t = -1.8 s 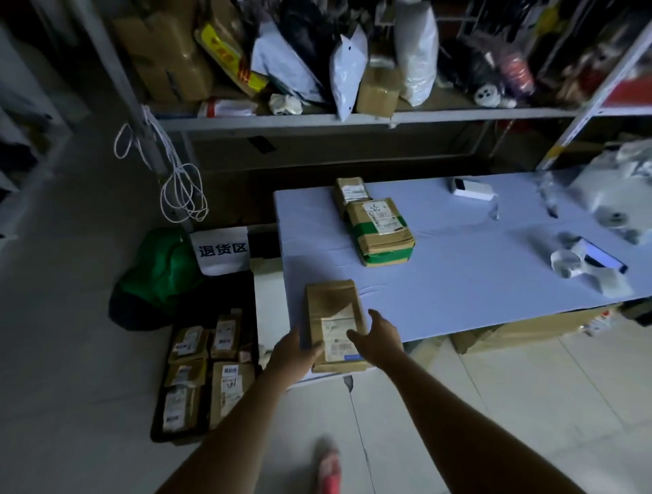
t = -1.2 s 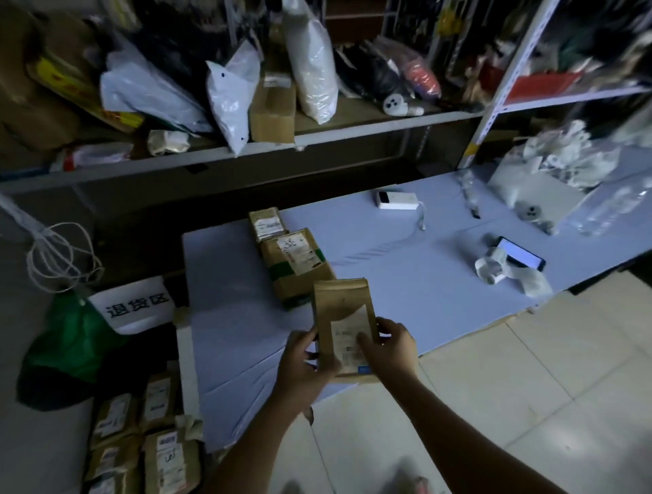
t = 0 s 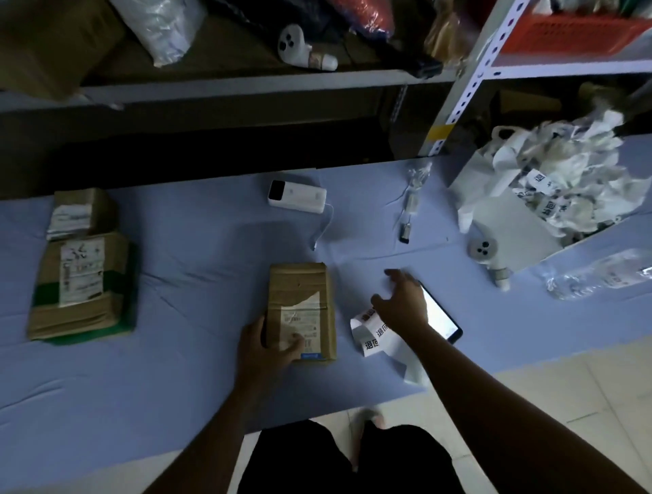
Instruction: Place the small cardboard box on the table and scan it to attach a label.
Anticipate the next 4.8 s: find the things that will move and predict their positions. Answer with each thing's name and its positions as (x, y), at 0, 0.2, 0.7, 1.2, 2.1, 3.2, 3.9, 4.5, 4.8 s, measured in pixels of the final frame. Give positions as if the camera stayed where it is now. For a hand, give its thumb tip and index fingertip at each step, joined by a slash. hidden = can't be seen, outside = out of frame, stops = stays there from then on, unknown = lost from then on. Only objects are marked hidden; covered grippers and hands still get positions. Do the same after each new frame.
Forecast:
flat yellow-brown cardboard package: (301, 312) (314, 315) (331, 315) (288, 302) (277, 294) stops
black handheld phone scanner: (436, 314) (423, 306) (420, 304) (373, 304) (421, 306) (429, 306) stops
roll of white labels with trailing backing strip: (373, 332) (373, 332) (373, 332) (373, 332) (373, 332) (382, 317) (381, 319) (369, 318) (369, 318)
left hand: (303, 341)/(283, 320) (326, 346)/(292, 323) (356, 357)/(303, 328) (286, 345)/(254, 316) (283, 329)/(247, 323) (388, 294)/(380, 283) (380, 294)/(379, 302) (355, 278)/(348, 289) (362, 297)/(331, 287)
right hand: (372, 296)/(386, 272) (398, 314)/(418, 279) (406, 310)/(422, 283) (370, 330)/(352, 279) (400, 315)/(412, 274) (394, 293)/(388, 293) (386, 302)/(390, 311) (360, 264)/(354, 262) (352, 269)/(350, 252)

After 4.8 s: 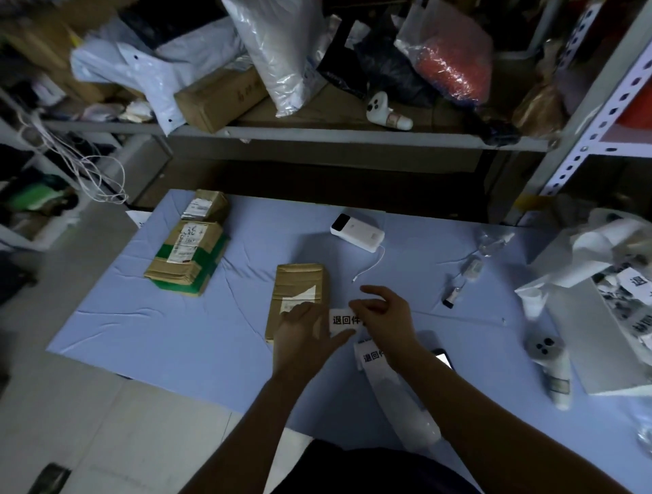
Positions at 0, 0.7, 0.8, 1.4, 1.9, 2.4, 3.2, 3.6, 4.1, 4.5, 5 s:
flat yellow-brown cardboard package: (297, 297) (297, 297) (297, 297) (300, 304) (228, 322) (29, 375) (11, 331) (83, 316) (97, 328) stops
white return sticker: (345, 321) (305, 292) (300, 286) (302, 286) (233, 301) (30, 351) (13, 316) (85, 304) (77, 306) hidden hidden
left hand: (351, 331)/(327, 312) (295, 287)/(294, 279) (292, 281)/(292, 278) (286, 284)/(287, 280) (204, 313)/(209, 304) outside outside (62, 323)/(70, 308) (65, 321)/(74, 302) (28, 255)/(41, 233) outside/(9, 248)
right hand: (352, 303)/(359, 289) (311, 288)/(315, 276) (309, 282)/(311, 272) (318, 285)/(317, 280) (249, 309)/(250, 297) (47, 366)/(46, 351) (2, 334)/(24, 318) (77, 323)/(97, 308) (86, 316)/(101, 304) (43, 272)/(60, 251) (22, 300)/(44, 271)

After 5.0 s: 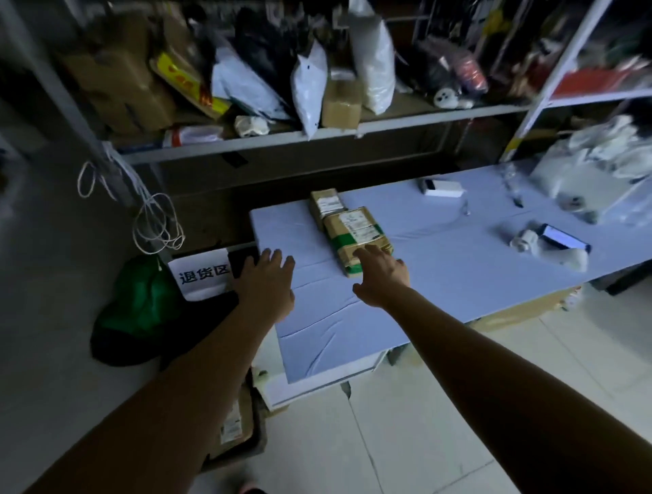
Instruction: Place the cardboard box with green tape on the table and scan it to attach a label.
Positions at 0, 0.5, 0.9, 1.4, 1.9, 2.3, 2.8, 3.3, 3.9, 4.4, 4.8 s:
cardboard box with green tape: (358, 239) (358, 239) (362, 236) (484, 232) (492, 235) (500, 230) (507, 236) (502, 233) (503, 230) (491, 232) (487, 238)
black handheld phone scanner: (563, 239) (563, 239) (563, 239) (563, 239) (563, 239) (560, 241) (558, 223) (569, 212) (577, 207) (574, 224) (567, 237)
left hand: (293, 284)/(291, 253) (349, 247)/(329, 252) (364, 243)/(348, 238) (491, 238)/(484, 230) (503, 244)/(489, 238) (510, 235)/(496, 237) (522, 243)/(497, 235) (511, 242)/(492, 232) (512, 241)/(492, 230) (504, 240)/(481, 237) (500, 244)/(477, 249)
right hand: (356, 283)/(356, 252) (391, 249)/(396, 236) (382, 239)/(382, 242) (507, 238)/(500, 238) (525, 221)/(523, 219) (550, 238)/(554, 228) (552, 226)/(540, 216) (571, 225)/(542, 203) (580, 220)/(550, 198) (569, 233)/(547, 215) (557, 244)/(544, 223)

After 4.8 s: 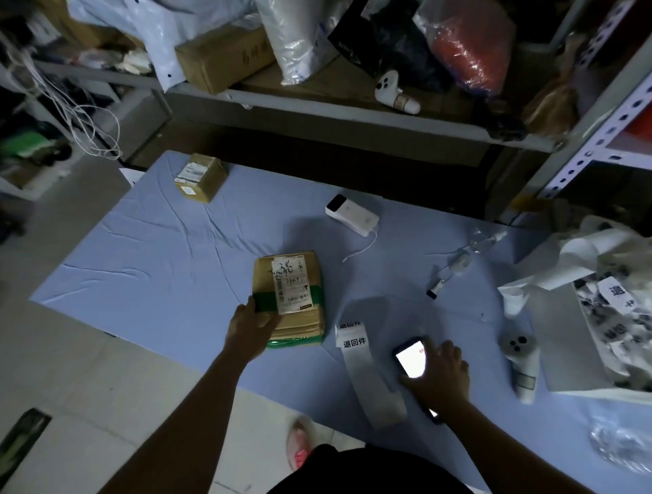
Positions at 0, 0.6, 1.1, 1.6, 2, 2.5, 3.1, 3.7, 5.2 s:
cardboard box with green tape: (289, 298) (288, 298) (288, 298) (288, 298) (288, 298) (288, 298) (283, 294) (250, 290) (72, 276)
roll of white labels with trailing backing strip: (352, 338) (353, 334) (358, 346) (355, 345) (370, 321) stops
white return sticker: hidden hidden hidden hidden (332, 290) (298, 321) (256, 316) (219, 306) (43, 278)
left hand: (280, 314)/(260, 302) (333, 334)/(334, 317) (360, 330)/(361, 325) (338, 310)/(345, 315) (315, 297)/(313, 296) (290, 329)/(269, 313) (267, 318)/(266, 315) (224, 307)/(226, 294) (54, 281)/(61, 276)
right hand: (396, 373)/(425, 335) (357, 341)/(366, 318) (361, 334)/(366, 303) (371, 338)/(369, 308) (347, 296)/(356, 282) (309, 324)/(316, 306) (284, 323)/(281, 322) (261, 296)/(271, 284) (71, 282)/(71, 277)

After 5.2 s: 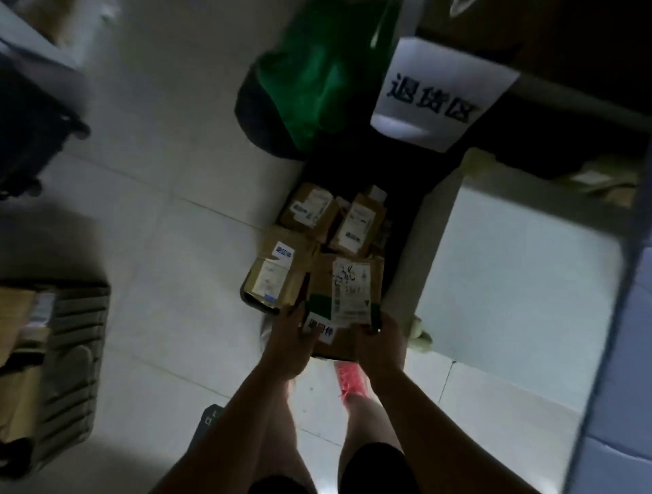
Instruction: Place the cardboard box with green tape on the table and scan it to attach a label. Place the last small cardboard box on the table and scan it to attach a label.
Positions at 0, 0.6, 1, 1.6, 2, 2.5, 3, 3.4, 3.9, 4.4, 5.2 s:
cardboard box with green tape: (343, 306) (331, 293) (340, 290) (340, 290) (340, 290) (340, 290) hidden hidden hidden hidden hidden
white return sticker: (320, 328) (308, 304) (327, 351) hidden hidden hidden hidden hidden hidden hidden hidden
left hand: (322, 320)/(321, 304) (310, 305)/(306, 273) (448, 223)/(463, 164) outside outside outside outside outside outside outside outside
right hand: (359, 325)/(357, 316) (338, 312)/(355, 297) (522, 290)/(545, 246) outside outside outside outside outside outside outside outside

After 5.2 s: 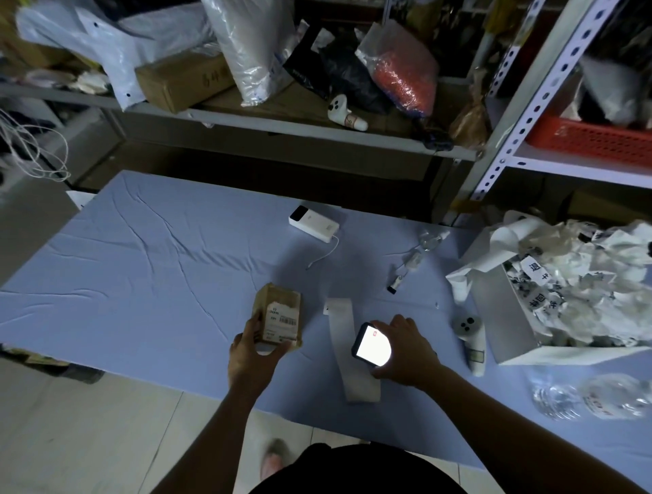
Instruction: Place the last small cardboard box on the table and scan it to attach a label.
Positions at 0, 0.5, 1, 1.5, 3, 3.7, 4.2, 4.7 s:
small cardboard box: (277, 317) (280, 307) (279, 307) (281, 302) (286, 289) stops
black handheld phone scanner: (381, 349) (386, 343) (387, 337) (400, 327) (382, 299) stops
roll of white labels with trailing backing strip: (339, 312) (339, 312) (339, 312) (339, 312) (333, 312) (330, 309) (329, 318) (330, 329)
left hand: (290, 345)/(262, 314) (288, 338)/(261, 302) (286, 337)/(259, 303) (286, 334)/(266, 298) (269, 316)/(258, 300) (330, 306)/(323, 285) (331, 309)/(333, 300) (315, 300)/(318, 304)
right hand: (367, 372)/(371, 319) (371, 369)/(364, 317) (372, 368)/(368, 315) (381, 360)/(379, 311) (337, 316)/(349, 308) (333, 326)/(337, 286) (327, 323)/(333, 282) (336, 332)/(338, 290)

